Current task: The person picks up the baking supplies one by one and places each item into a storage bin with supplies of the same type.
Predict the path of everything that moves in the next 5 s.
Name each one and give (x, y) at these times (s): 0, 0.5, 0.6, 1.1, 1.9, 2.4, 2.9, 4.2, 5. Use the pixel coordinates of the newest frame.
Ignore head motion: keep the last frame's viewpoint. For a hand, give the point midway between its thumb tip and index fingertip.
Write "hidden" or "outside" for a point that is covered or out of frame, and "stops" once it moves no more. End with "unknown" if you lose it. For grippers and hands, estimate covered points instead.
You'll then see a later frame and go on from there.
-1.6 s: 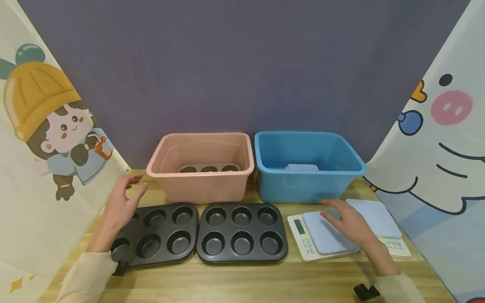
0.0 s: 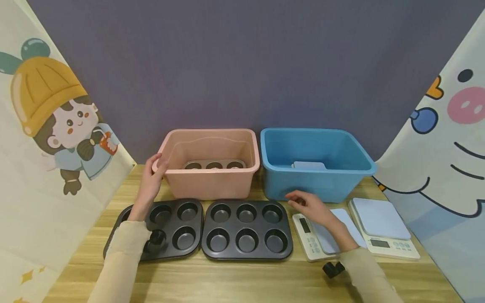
black six-cup muffin pan: (247, 228) (247, 228) (247, 228) (247, 229) (249, 228) (253, 222) (258, 213) (251, 162) (234, 140)
right hand: (289, 201) (284, 204) (282, 205) (276, 207) (275, 201) (283, 194) (294, 185) (296, 134) (277, 112)

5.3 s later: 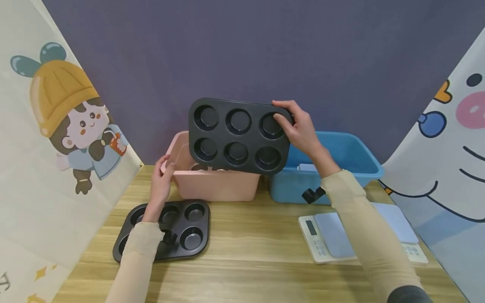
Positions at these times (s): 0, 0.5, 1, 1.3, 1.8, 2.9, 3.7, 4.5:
black six-cup muffin pan: (238, 137) (232, 134) (222, 139) (219, 146) (218, 159) (221, 168) stops
right hand: (277, 110) (264, 107) (249, 114) (243, 121) (236, 136) (238, 149) (239, 156) (234, 167)

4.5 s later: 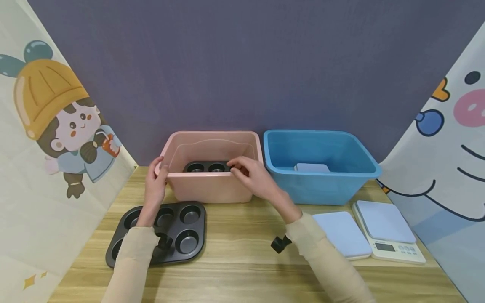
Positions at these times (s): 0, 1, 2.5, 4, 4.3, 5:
black six-cup muffin pan: (158, 232) (158, 232) (158, 232) (189, 233) (194, 232) (206, 225)
right hand: (230, 169) (217, 200) (200, 221) (219, 225) (223, 223) (235, 217)

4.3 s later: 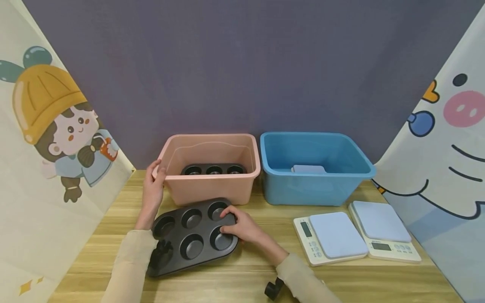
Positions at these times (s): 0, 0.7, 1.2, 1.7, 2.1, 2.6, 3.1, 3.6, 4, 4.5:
black six-cup muffin pan: (192, 234) (204, 227) (214, 219) (217, 203) (220, 179) (219, 162) (218, 147) (213, 138) (211, 134) (208, 139)
right hand: (221, 225) (233, 218) (243, 216) (254, 186) (263, 164) (265, 146) (263, 131) (254, 121) (251, 118) (240, 123)

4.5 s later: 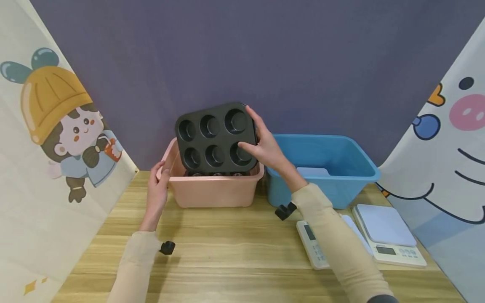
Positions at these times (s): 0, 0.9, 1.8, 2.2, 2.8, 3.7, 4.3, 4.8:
black six-cup muffin pan: (213, 141) (213, 160) (218, 172) stops
right hand: (245, 125) (234, 141) (235, 152) (247, 150) (264, 147) (290, 149) (310, 152) (334, 153)

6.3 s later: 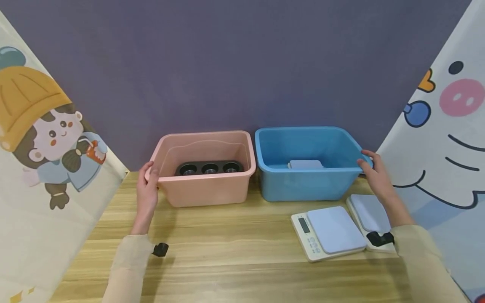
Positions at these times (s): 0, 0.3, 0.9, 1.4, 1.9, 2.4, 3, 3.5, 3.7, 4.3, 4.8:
left hand: (152, 167) (153, 166) (155, 165) (158, 163) (171, 158) (207, 158) (243, 170) (263, 183) (268, 187) (286, 195) (298, 204)

